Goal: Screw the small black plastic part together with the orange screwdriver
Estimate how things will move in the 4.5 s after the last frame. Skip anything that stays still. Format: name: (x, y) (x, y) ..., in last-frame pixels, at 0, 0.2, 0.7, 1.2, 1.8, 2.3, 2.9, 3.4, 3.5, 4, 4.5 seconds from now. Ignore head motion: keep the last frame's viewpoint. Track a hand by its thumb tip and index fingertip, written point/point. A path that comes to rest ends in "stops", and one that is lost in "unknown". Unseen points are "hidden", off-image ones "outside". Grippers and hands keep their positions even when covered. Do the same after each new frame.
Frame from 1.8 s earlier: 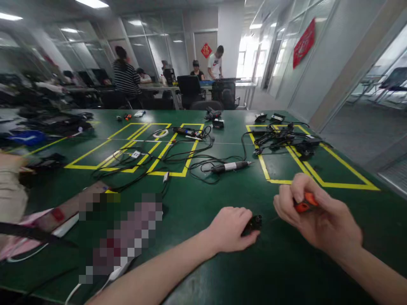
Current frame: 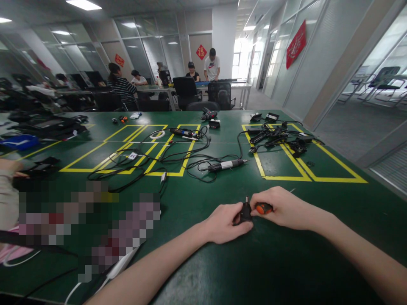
small black plastic part: (245, 212) (245, 212) (240, 209) (235, 207) (240, 206) stops
orange and black screwdriver: (264, 208) (263, 209) (269, 196) (271, 200) (278, 187) (276, 187) (263, 182) (261, 186) (262, 188) (262, 185) (264, 184)
left hand: (251, 227)/(246, 223) (251, 227)/(244, 224) (249, 219)/(234, 215) (240, 219)/(240, 200) (243, 214)/(247, 202) (246, 216)/(250, 203) (245, 216)/(249, 204) (245, 216)/(249, 204) (245, 216)/(249, 204) (245, 216)/(248, 203) (246, 217)/(246, 205)
right hand: (257, 214)/(257, 216) (259, 213)/(257, 216) (259, 201)/(259, 202) (270, 208)/(265, 205) (265, 183)/(266, 186) (264, 186)/(269, 189) (252, 193)/(250, 195) (250, 201)/(253, 199) (251, 202)/(254, 200) (251, 203)/(254, 198) (252, 203)/(254, 196)

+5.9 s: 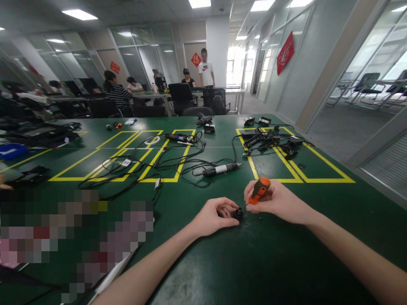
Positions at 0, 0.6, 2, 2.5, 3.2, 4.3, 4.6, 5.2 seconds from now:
right hand: (246, 210)/(247, 206) (246, 211)/(247, 208) (248, 207)/(239, 200) (247, 208)/(241, 203) (247, 207)/(240, 205) (246, 205)/(240, 200) (246, 205)/(239, 203) (247, 205)/(240, 200)

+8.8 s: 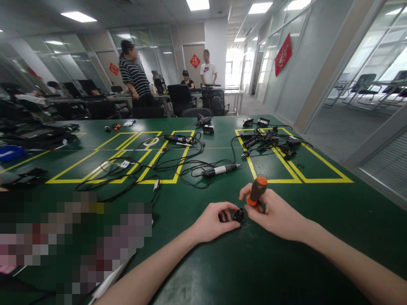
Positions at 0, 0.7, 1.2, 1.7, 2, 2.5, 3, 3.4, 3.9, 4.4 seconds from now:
orange and black screwdriver: (256, 193) (261, 197) (259, 196) (261, 195) (263, 198) (261, 197) (258, 199) (255, 192) (252, 189) (256, 198)
right hand: (247, 208)/(241, 203) (246, 206)/(239, 202) (246, 205)/(240, 201) (245, 206)/(239, 201) (245, 205)/(239, 204) (245, 208)/(239, 203) (247, 214)/(250, 212) (246, 211)/(242, 195) (246, 207)/(242, 201) (249, 209)/(247, 212)

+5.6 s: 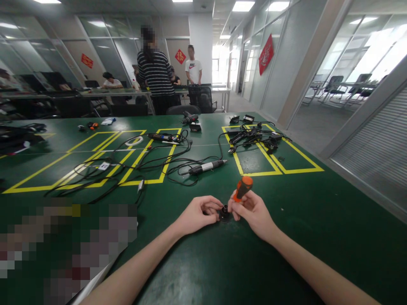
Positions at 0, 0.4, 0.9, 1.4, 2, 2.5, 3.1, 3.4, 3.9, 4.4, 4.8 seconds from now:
orange and black screwdriver: (241, 191) (239, 185) (243, 186) (238, 183) (243, 188) (241, 190) (241, 189) (248, 187) (248, 187) (241, 190) (245, 192)
left hand: (221, 220)/(224, 209) (228, 223)/(226, 212) (227, 224)/(228, 211) (227, 223)/(229, 206) (228, 225)/(228, 210) (231, 234)/(228, 211) (227, 224)/(224, 210) (227, 222)/(228, 206) stops

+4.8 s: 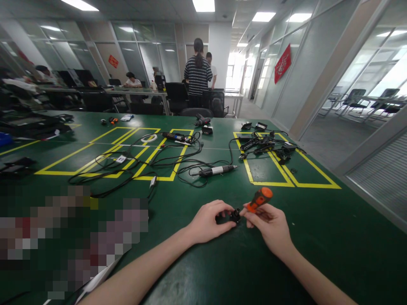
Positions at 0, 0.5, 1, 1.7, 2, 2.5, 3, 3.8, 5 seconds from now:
orange and black screwdriver: (258, 201) (257, 199) (261, 204) (264, 195) (262, 194) (266, 197) (249, 198) (245, 200) (242, 197)
left hand: (235, 226)/(236, 215) (235, 225)/(235, 214) (235, 225)/(235, 215) (234, 227)/(235, 215) (234, 226)/(234, 215) (234, 226)/(235, 215) (233, 221)/(239, 196) (251, 206)/(262, 192) (246, 197)/(267, 182)
right hand: (244, 213)/(243, 210) (245, 211)/(243, 211) (244, 214)/(245, 208) (248, 209)/(243, 205) (246, 208)/(246, 203) (245, 210)/(244, 207) (243, 212)/(240, 211) (242, 225)/(234, 215) (247, 223)/(246, 226)

